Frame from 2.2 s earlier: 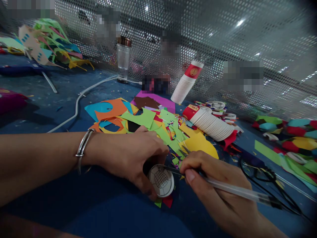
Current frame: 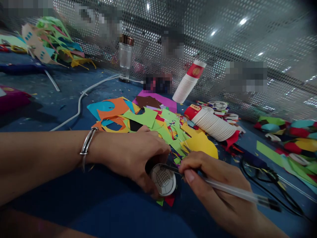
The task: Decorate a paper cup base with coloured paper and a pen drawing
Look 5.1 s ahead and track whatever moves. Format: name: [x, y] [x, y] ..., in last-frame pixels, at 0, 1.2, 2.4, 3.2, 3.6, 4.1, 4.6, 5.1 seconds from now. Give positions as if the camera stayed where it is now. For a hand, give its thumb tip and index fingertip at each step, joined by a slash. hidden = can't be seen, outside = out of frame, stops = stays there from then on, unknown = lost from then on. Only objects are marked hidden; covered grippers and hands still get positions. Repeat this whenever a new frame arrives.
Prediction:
paper cup with drawn base: [163, 180] [163, 180] [163, 178] [162, 178] [163, 178] [162, 178] [164, 180] [161, 193]
clear pen with black tip: [221, 187] [222, 185] [220, 179] [219, 179] [221, 179] [227, 178] [243, 177] [242, 162]
left hand: [155, 197]/[157, 169] [155, 197]/[159, 169] [153, 195]/[161, 169] [154, 197]/[160, 169] [155, 197]/[160, 170] [155, 195]/[160, 169] [154, 195]/[165, 167] [153, 178]/[180, 171]
right hand: [189, 169]/[183, 177] [188, 168]/[182, 175] [190, 165]/[186, 176] [190, 165]/[184, 177] [192, 164]/[185, 174] [194, 162]/[188, 172] [210, 157]/[202, 165] [214, 147]/[207, 153]

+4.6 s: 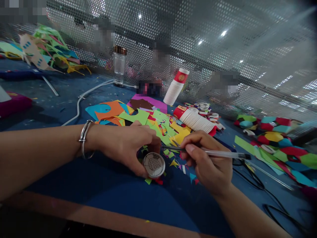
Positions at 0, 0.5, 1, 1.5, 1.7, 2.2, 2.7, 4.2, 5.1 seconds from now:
paper cup with drawn base: [154, 165] [152, 174] [151, 175] [154, 174] [153, 175] [154, 164] stops
clear pen with black tip: [207, 153] [208, 144] [205, 143] [210, 141] [208, 146] [207, 154] [201, 155] [203, 161] [199, 162]
left hand: [146, 176]/[155, 156] [146, 164]/[167, 157] [158, 190]/[149, 165] [153, 186]/[157, 164] [150, 195]/[153, 162] [154, 173]/[152, 156] [155, 174]/[151, 155] [155, 174]/[151, 158] [155, 175]/[151, 159]
right hand: [187, 143]/[181, 149] [190, 136]/[186, 141] [189, 135]/[185, 141] [191, 134]/[187, 139] [187, 140]/[183, 146] [183, 150]/[178, 157] [178, 150]/[175, 158] [180, 154]/[177, 162] [177, 155]/[173, 162]

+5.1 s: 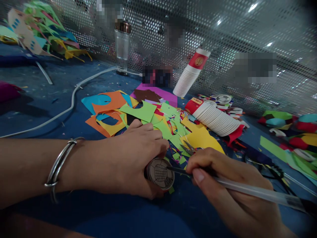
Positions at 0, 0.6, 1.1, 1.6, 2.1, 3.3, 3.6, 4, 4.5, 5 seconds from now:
right hand: [194, 167]/[188, 178] [194, 167]/[187, 176] [194, 167]/[189, 175] [195, 167]/[188, 176] [194, 165]/[186, 175] [192, 167]/[185, 175] [191, 166]/[185, 176] [188, 165]/[180, 171] [193, 168]/[184, 177] [191, 167]/[184, 175]

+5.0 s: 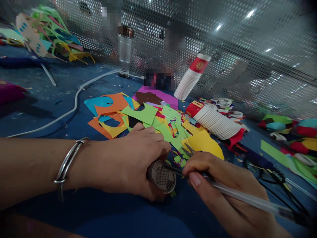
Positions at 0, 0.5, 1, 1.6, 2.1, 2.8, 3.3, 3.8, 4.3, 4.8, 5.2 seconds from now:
clear pen with black tip: [234, 194] [235, 195] [232, 194] [231, 195] [233, 191] [231, 188] [232, 187] [234, 190] [230, 194] [241, 189] [237, 189]
left hand: [162, 195]/[159, 167] [163, 197]/[159, 169] [161, 198]/[158, 167] [161, 200]/[160, 169] [159, 197]/[158, 168] [159, 195]/[159, 166] [160, 193]/[159, 167] [159, 192]/[159, 168] [162, 193]/[160, 166] [152, 188]/[161, 168] [150, 186]/[163, 164]
right hand: [193, 170]/[186, 179] [194, 171]/[186, 180] [194, 171]/[186, 178] [196, 174]/[187, 181] [195, 171]/[187, 176] [197, 171]/[188, 176] [199, 171]/[190, 177] [199, 174]/[190, 178] [203, 173]/[192, 180] [208, 170]/[200, 175] [199, 170]/[191, 175]

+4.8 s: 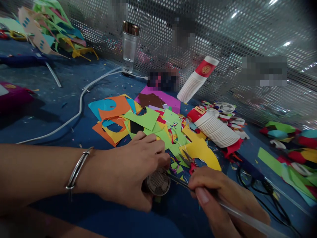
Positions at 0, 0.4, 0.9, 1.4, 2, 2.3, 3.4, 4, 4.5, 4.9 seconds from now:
clear pen with black tip: [225, 208] [222, 207] [211, 202] [205, 198] [203, 201] [201, 201] [197, 201] [196, 199] stops
left hand: [149, 193]/[158, 176] [147, 191]/[160, 172] [145, 187]/[159, 173] [143, 190]/[158, 173] [146, 198]/[157, 174] [144, 193]/[158, 173] [152, 203]/[158, 174] stops
right hand: [200, 185]/[191, 190] [192, 184]/[183, 189] [186, 182]/[175, 184] [184, 179]/[174, 181] [184, 183]/[174, 186] [183, 184]/[173, 186] [183, 182]/[173, 185] [182, 183]/[171, 186] stops

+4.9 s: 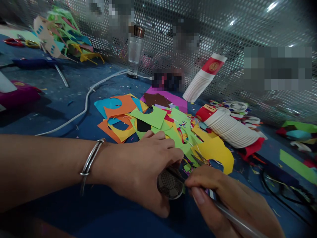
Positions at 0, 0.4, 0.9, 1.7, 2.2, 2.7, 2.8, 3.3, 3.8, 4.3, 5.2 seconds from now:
clear pen with black tip: [224, 210] [222, 211] [220, 211] [218, 210] [216, 211] [215, 211] stops
right hand: [202, 188]/[189, 191] [202, 188]/[189, 191] [199, 188]/[185, 195] [198, 189]/[185, 197] [199, 188]/[185, 197] [199, 190]/[186, 197] [200, 192]/[186, 196] [201, 192]/[186, 199] [200, 194]/[184, 198] [200, 195]/[184, 198] [201, 192]/[183, 196]

